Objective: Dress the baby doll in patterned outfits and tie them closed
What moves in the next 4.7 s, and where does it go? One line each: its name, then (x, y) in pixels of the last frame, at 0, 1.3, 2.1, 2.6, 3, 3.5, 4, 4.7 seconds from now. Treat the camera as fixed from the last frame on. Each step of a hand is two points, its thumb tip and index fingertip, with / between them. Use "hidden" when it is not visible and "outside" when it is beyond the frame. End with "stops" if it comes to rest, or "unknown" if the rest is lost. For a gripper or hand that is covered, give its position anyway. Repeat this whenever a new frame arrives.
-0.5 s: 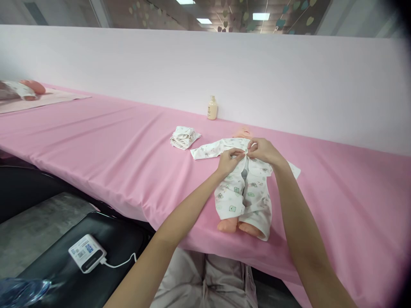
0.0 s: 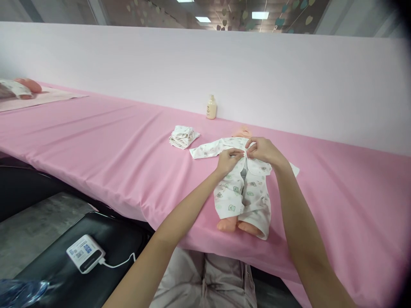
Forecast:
patterned baby wrap top: (243, 148) (246, 146) (243, 148) (255, 147) (246, 149) stops
left hand: (244, 155)/(244, 153) (253, 155)/(256, 152) unknown
right hand: (252, 156)/(246, 150) (244, 153)/(244, 151) (243, 154)/(243, 151) (263, 138)/(263, 136) (248, 144)/(245, 141) (245, 139)/(242, 138) (245, 140)/(243, 138) (246, 148)/(244, 148)

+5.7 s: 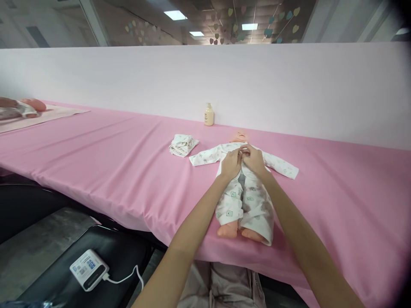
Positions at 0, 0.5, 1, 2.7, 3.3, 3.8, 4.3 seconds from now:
patterned baby wrap top: (242, 155) (240, 155) (241, 155) (243, 157) (241, 160) (244, 166) (244, 166)
patterned baby pants: (244, 204) (244, 204) (244, 204) (244, 204) (244, 204) (245, 207) (249, 223)
left hand: (241, 157)/(243, 151) (239, 163)/(242, 161) (239, 161)/(241, 162) (241, 163)/(242, 161) (231, 161)/(232, 149) (237, 202)/(235, 185) (242, 233)/(238, 220)
right hand: (245, 154)/(240, 149) (245, 163)/(244, 165) (244, 165)/(245, 166) (283, 152)/(282, 155) (245, 155)/(246, 155) (249, 206)/(254, 185) (252, 237)/(261, 208)

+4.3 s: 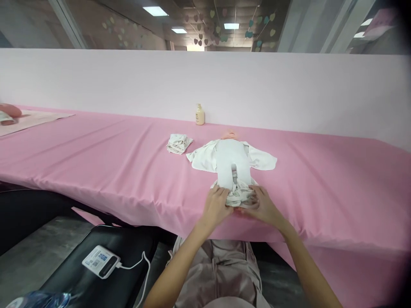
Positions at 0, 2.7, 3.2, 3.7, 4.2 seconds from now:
patterned baby pants: (238, 197) outside (267, 266) (240, 252) (247, 252)
left hand: (234, 205)/(231, 196) (179, 277)/(165, 263) (190, 228)/(187, 219) (255, 302)/(261, 280) (240, 242)/(235, 230)

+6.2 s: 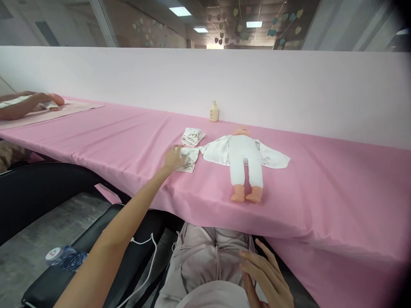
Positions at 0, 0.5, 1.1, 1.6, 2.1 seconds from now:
patterned baby wrap top: (243, 151) (243, 151) (238, 147) (234, 149) (237, 156)
left hand: (187, 158)/(184, 149) (196, 159)/(197, 152) (223, 143)/(224, 139) (216, 143)/(218, 139) (249, 141)/(236, 141)
right hand: (252, 269)/(241, 270) (245, 218)/(237, 219) (225, 144)/(225, 143) (246, 134)/(247, 126) (257, 140)/(256, 138)

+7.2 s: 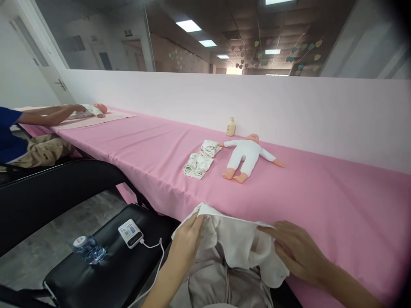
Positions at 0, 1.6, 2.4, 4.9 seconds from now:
patterned baby wrap top: (236, 241) (249, 215) (259, 220) hidden
left hand: (200, 225)/(208, 219) (221, 206)/(227, 210) (242, 190)/(240, 190) unknown

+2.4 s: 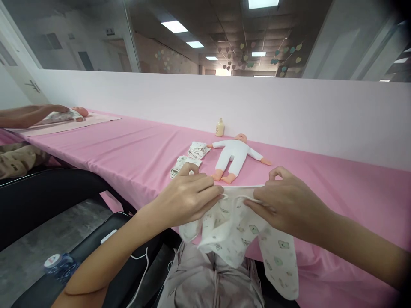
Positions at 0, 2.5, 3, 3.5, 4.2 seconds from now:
patterned baby wrap top: (236, 224) hidden (216, 271) (235, 279) (200, 226)

